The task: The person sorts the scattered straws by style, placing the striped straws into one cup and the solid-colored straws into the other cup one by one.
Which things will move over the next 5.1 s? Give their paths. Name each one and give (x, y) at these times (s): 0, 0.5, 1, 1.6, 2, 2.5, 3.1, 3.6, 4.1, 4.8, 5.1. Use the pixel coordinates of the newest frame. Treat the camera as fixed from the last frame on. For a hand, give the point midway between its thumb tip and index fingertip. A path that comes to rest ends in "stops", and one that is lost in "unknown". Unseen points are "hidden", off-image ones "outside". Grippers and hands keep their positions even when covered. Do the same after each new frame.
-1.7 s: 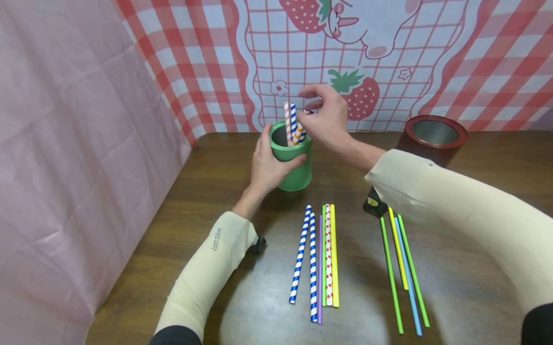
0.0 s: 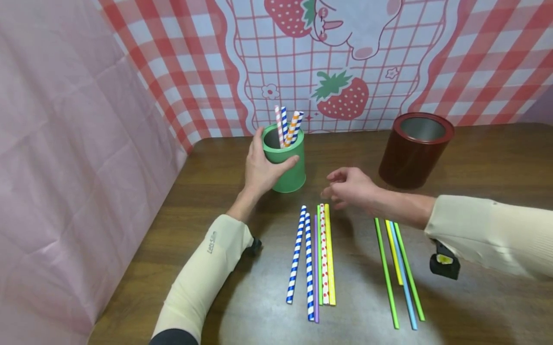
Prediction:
thick yellow straw: (330, 254) (330, 254) (330, 254) (339, 255) (342, 255) (343, 247) (340, 234) (336, 225) (331, 214) (320, 186) (315, 167)
right hand: (331, 186) (333, 209) (331, 213) (333, 214) (334, 214) (339, 205) (339, 193) (336, 184) (332, 172) (324, 147) (324, 130)

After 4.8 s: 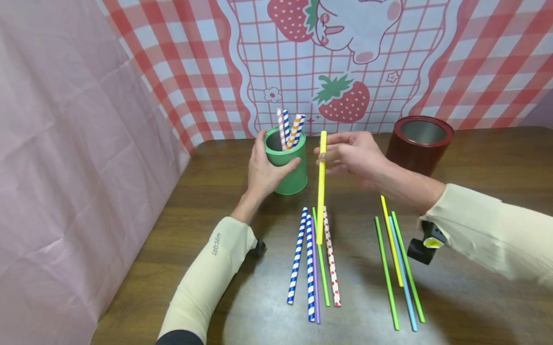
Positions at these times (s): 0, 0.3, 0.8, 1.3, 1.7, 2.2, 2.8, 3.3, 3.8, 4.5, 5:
thick yellow straw: (321, 188) (316, 168) (312, 141) (314, 119) (316, 103) (313, 107) (301, 127) (296, 140) (293, 143) (286, 143) (287, 142)
right hand: (326, 149) (325, 132) (326, 108) (334, 89) (336, 77) (330, 82) (312, 104) (302, 118) (296, 125) (290, 129) (299, 130)

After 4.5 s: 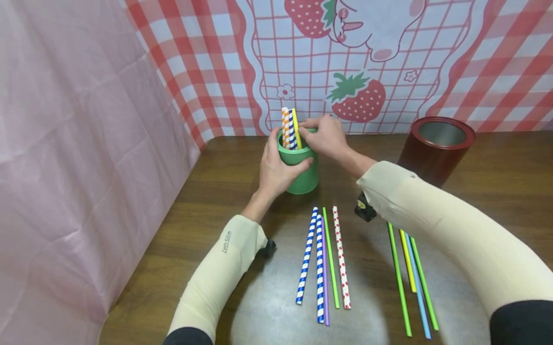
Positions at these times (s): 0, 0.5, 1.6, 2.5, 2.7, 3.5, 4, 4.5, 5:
white straw with red dots: (341, 258) (341, 258) (341, 258) (341, 258) (342, 258) (356, 259) (356, 255) (345, 232) (335, 203)
right hand: (303, 127) (313, 129) (329, 165) (339, 210) (339, 214) (342, 219) (340, 213) (334, 189) (328, 159)

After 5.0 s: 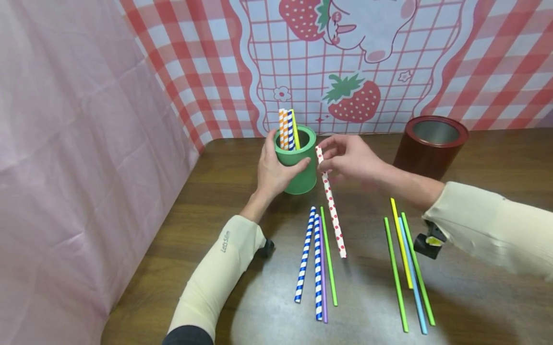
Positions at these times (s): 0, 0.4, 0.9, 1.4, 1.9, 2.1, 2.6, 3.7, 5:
white straw with red dots: (331, 202) (326, 188) (323, 177) (316, 151) (313, 123) (312, 113) (313, 90) (304, 130) (302, 140)
right hand: (324, 159) (321, 143) (320, 133) (319, 107) (321, 81) (322, 72) (328, 54) (309, 99) (307, 115)

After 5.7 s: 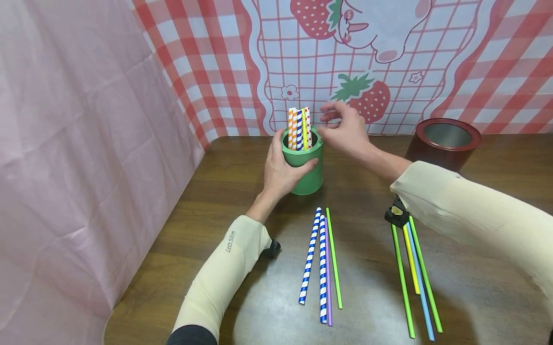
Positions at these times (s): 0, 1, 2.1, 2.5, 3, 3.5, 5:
blue and white striped straw: (323, 269) (323, 269) (343, 275) (343, 276) (340, 281) (340, 273) (324, 172)
blue and white striped straw: (310, 256) (310, 256) (305, 259) (307, 261) (299, 258) stops
thin purple straw: (328, 271) (328, 271) (323, 269) (337, 279) (323, 278) stops
thin green straw: (334, 258) (334, 258) (346, 261) (345, 259) (353, 257) stops
right hand: (325, 120) (322, 208) (329, 219) (328, 220) (329, 222) (331, 214) (340, 118)

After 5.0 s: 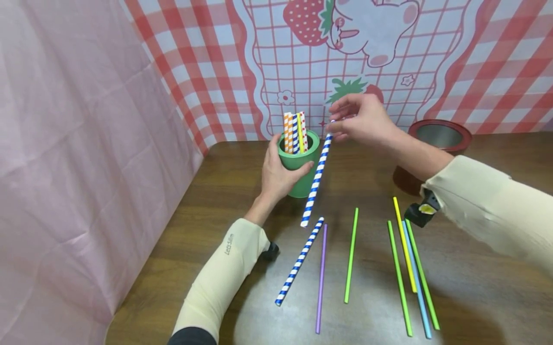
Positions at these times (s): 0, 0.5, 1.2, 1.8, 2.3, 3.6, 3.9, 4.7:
blue and white striped straw: (319, 173) (321, 123) (321, 103) (304, 133) (298, 141) stops
blue and white striped straw: (300, 261) (300, 261) (300, 261) (300, 261) (300, 261) (300, 261) (300, 261) (314, 263)
right hand: (333, 121) (348, 78) (344, 56) (308, 94) (311, 104) (321, 187) (318, 216) (313, 221)

